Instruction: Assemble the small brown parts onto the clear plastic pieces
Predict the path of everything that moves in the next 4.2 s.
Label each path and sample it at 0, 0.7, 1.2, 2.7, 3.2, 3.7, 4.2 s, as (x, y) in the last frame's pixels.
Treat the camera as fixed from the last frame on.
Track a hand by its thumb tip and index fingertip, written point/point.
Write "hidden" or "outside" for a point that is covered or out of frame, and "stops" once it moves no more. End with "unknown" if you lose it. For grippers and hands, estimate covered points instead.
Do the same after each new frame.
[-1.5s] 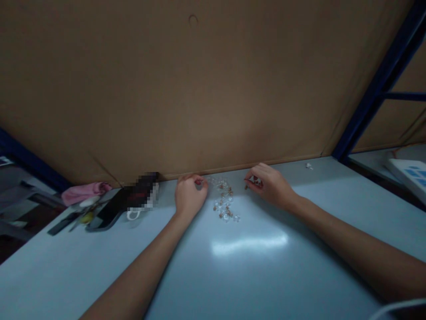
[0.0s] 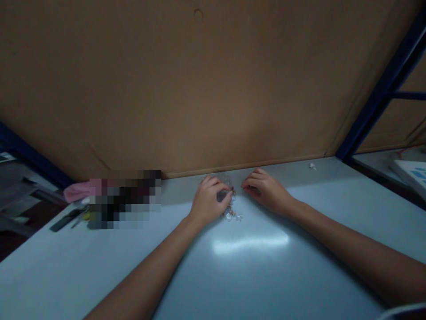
left hand: (230, 192)/(230, 193) (229, 195)/(229, 194) (235, 193)/(235, 188) (210, 182)/(209, 183) (212, 186)/(210, 185) stops
right hand: (248, 188)/(243, 191) (246, 188)/(242, 188) (243, 187)/(237, 185) (250, 186)/(250, 186) (249, 186)/(250, 189) (246, 186)/(245, 188) (246, 185)/(243, 187)

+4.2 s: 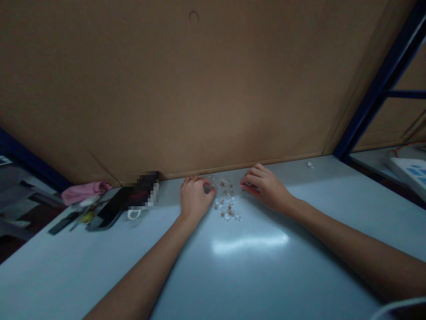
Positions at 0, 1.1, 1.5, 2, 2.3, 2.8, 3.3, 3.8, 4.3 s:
left hand: (211, 187)/(211, 186) (231, 196)/(230, 195) (231, 195)/(229, 196) (228, 190)/(231, 188) (232, 196)/(236, 190) (232, 196)/(236, 188) (236, 195)/(236, 187) (209, 181)/(209, 179) (208, 182)/(210, 181)
right hand: (244, 185)/(242, 187) (246, 187)/(244, 189) (246, 187)/(244, 188) (250, 185)/(244, 183) (243, 188)/(235, 185) (242, 189)/(237, 190) (240, 190)/(236, 192) (248, 185)/(251, 190) (252, 187)/(248, 189)

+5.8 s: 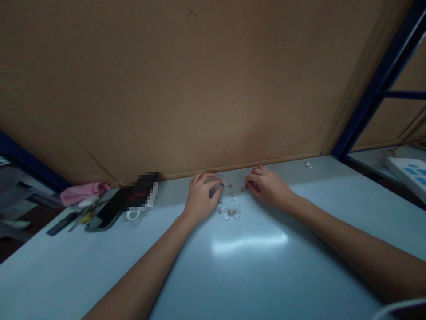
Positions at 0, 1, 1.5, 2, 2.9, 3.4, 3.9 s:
left hand: (220, 187)/(224, 183) (219, 191)/(219, 187) (219, 190)/(219, 188) (219, 191)/(219, 188) (219, 191)/(219, 189) (232, 192)/(235, 186) (235, 195)/(237, 187)
right hand: (251, 183)/(248, 186) (251, 184)/(248, 187) (252, 185)/(249, 189) (253, 184)/(250, 188) (249, 184)/(248, 187) (245, 186)/(235, 181) (242, 188)/(238, 189)

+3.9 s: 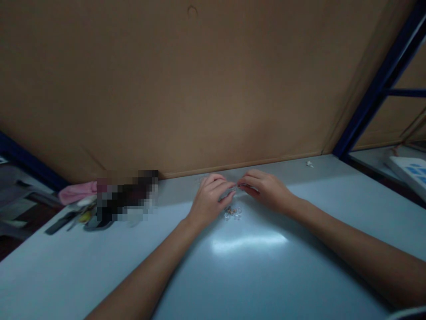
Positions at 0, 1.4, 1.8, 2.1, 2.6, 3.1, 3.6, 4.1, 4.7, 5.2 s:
left hand: (235, 194)/(237, 186) (226, 189)/(229, 185) (225, 191)/(228, 189) (226, 191)/(227, 190) (225, 191)/(225, 190) (225, 191)/(226, 189) (224, 191)/(221, 187) (232, 193)/(230, 187) (235, 195)/(234, 189) (228, 189)/(226, 186)
right hand: (242, 187)/(239, 188) (251, 186)/(248, 187) (250, 185)/(249, 187) (250, 188)/(245, 190) (249, 188)/(245, 189) (252, 186)/(246, 188) (251, 186)/(245, 188) (245, 187)/(240, 185) (243, 190)/(239, 191) (249, 189)/(249, 188)

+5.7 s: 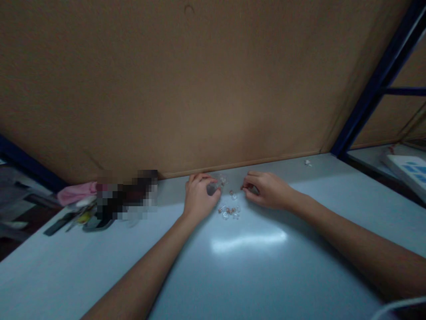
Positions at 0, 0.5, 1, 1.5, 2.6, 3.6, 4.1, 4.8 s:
clear plastic piece: hidden hidden hidden hidden (236, 185) (233, 188) (220, 178) hidden
left hand: (219, 188)/(219, 184) (227, 191)/(227, 183) (227, 191)/(229, 184) (226, 191)/(228, 186) (235, 190)/(237, 185) (236, 195)/(234, 183) (219, 181)/(218, 180) (215, 181)/(218, 180)
right hand: (249, 191)/(248, 191) (251, 188)/(246, 188) (252, 186)/(246, 189) (251, 187)/(245, 188) (241, 186)/(237, 186) (236, 192)/(237, 193) (248, 183)/(247, 180) (249, 184)/(245, 187)

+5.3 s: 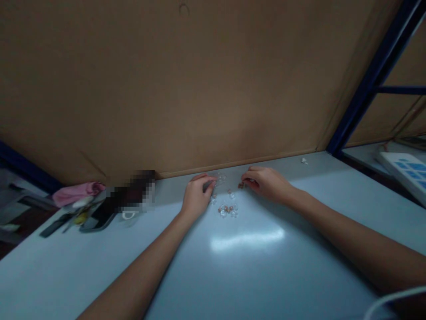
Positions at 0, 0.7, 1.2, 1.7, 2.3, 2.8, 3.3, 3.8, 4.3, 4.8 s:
clear plastic piece: hidden hidden hidden hidden (234, 195) (230, 191) (227, 181) (233, 185) (229, 180) (232, 183)
left hand: (215, 183)/(218, 180) (224, 189)/(226, 188) (230, 195)/(231, 191) (234, 197)/(232, 186) (234, 199)/(235, 198) (230, 195)/(230, 182) (227, 185)/(226, 175) (234, 190)/(233, 180) (229, 185)/(229, 176) (233, 189)/(232, 177)
right hand: (249, 181)/(244, 184) (256, 176)/(255, 178) (257, 186)/(263, 189) (254, 187)/(247, 189) (255, 184)/(245, 186) (253, 178)/(249, 179) (254, 170)/(248, 167) (242, 187)/(235, 186) (251, 168)/(247, 165) (240, 185)/(236, 187)

